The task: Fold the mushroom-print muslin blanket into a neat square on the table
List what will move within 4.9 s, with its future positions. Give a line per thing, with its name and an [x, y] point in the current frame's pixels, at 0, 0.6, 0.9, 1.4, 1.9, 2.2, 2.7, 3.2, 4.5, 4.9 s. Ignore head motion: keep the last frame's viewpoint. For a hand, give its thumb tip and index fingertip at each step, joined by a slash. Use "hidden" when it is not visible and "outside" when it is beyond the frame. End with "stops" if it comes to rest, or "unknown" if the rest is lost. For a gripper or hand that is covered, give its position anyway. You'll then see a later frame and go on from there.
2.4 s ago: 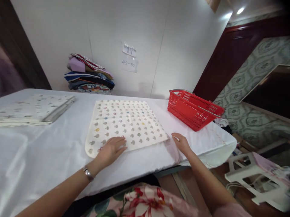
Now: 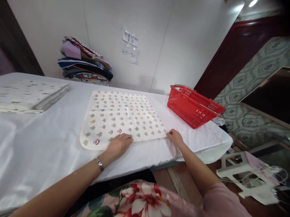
left hand: [131, 142]/[132, 142] [131, 141]/[134, 141] [130, 141]/[134, 142] [133, 142]/[134, 143] [134, 141]/[134, 143] [134, 141]/[136, 142] [133, 142]/[134, 144] [137, 140]/[138, 142] [138, 143]/[138, 144] [127, 146]/[130, 144]
right hand: [168, 134]/[168, 135] [157, 137]/[155, 138] [158, 136]/[155, 136] [158, 139]/[155, 140] [157, 138]/[155, 140] [156, 140]/[155, 139] [157, 138]/[156, 140] [155, 139]/[153, 137] [166, 133]/[166, 130] [164, 134]/[167, 130]

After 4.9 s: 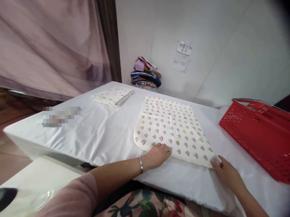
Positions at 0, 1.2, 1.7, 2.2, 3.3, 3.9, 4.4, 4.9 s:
mushroom-print muslin blanket: [171, 127] [171, 127] [170, 126] [168, 128] [168, 127] [168, 125] stops
left hand: [168, 155]/[170, 155] [137, 133]/[136, 124] [139, 132]/[137, 127] [139, 128]/[137, 126] [141, 122]/[139, 119] [141, 123]/[140, 122] [139, 121]/[139, 123] [139, 120]/[139, 124]

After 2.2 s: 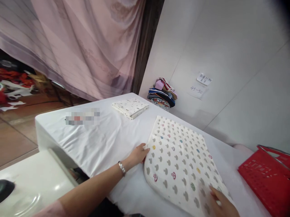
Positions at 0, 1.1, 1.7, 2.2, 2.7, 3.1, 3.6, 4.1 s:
mushroom-print muslin blanket: [181, 160] [181, 158] [180, 156] [180, 154] [179, 155] [179, 155] [173, 155] [169, 153]
left hand: [149, 149]/[146, 145] [151, 142]/[150, 137] [151, 143]/[150, 141] [150, 141]/[149, 142] [151, 139]/[149, 143] [152, 141]/[151, 144] [151, 143]/[151, 144] [151, 143]/[152, 144]
right hand: [211, 197]/[208, 190] [154, 141]/[153, 144] [154, 141]/[155, 141] [154, 141]/[155, 141] [150, 144]/[152, 140] [153, 144]/[153, 140] [153, 127]/[151, 128] [157, 126]/[158, 125]

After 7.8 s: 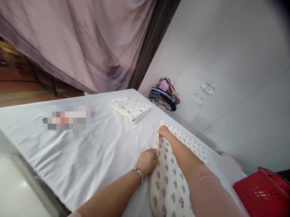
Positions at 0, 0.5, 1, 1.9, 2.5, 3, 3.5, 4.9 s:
right hand: [160, 134]/[158, 135] [160, 134]/[157, 132] [161, 135]/[158, 135] [161, 134]/[159, 133] [159, 133]/[160, 130] [155, 128]/[158, 127] [158, 129]/[160, 133] [157, 136]/[157, 134]

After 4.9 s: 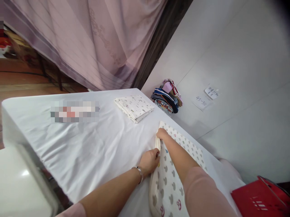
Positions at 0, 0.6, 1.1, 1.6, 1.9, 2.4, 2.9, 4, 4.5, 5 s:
mushroom-print muslin blanket: [174, 171] [175, 170] [188, 166] [188, 168] [188, 168] [186, 167] [185, 165] [185, 165] [186, 164] [180, 163]
left hand: [158, 157]/[159, 156] [156, 153]/[157, 155] [155, 150]/[153, 150] unknown
right hand: [158, 137]/[158, 135] [158, 139]/[158, 138] [159, 145]/[157, 137] [160, 145]/[159, 140] [159, 146]/[156, 140] [158, 146]/[155, 141] [158, 144]/[155, 140] [160, 145]/[159, 142] [159, 144]/[156, 142] [181, 148]/[183, 146]

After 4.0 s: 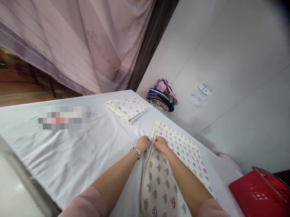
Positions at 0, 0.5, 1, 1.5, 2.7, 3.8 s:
mushroom-print muslin blanket: [180, 163] [181, 162] [175, 161] [181, 153] [174, 158] hidden
right hand: [155, 145]/[154, 141] [154, 144]/[151, 143] [177, 147]/[179, 144] [158, 129]/[160, 126] [191, 152]/[192, 149] [194, 146]/[196, 145]

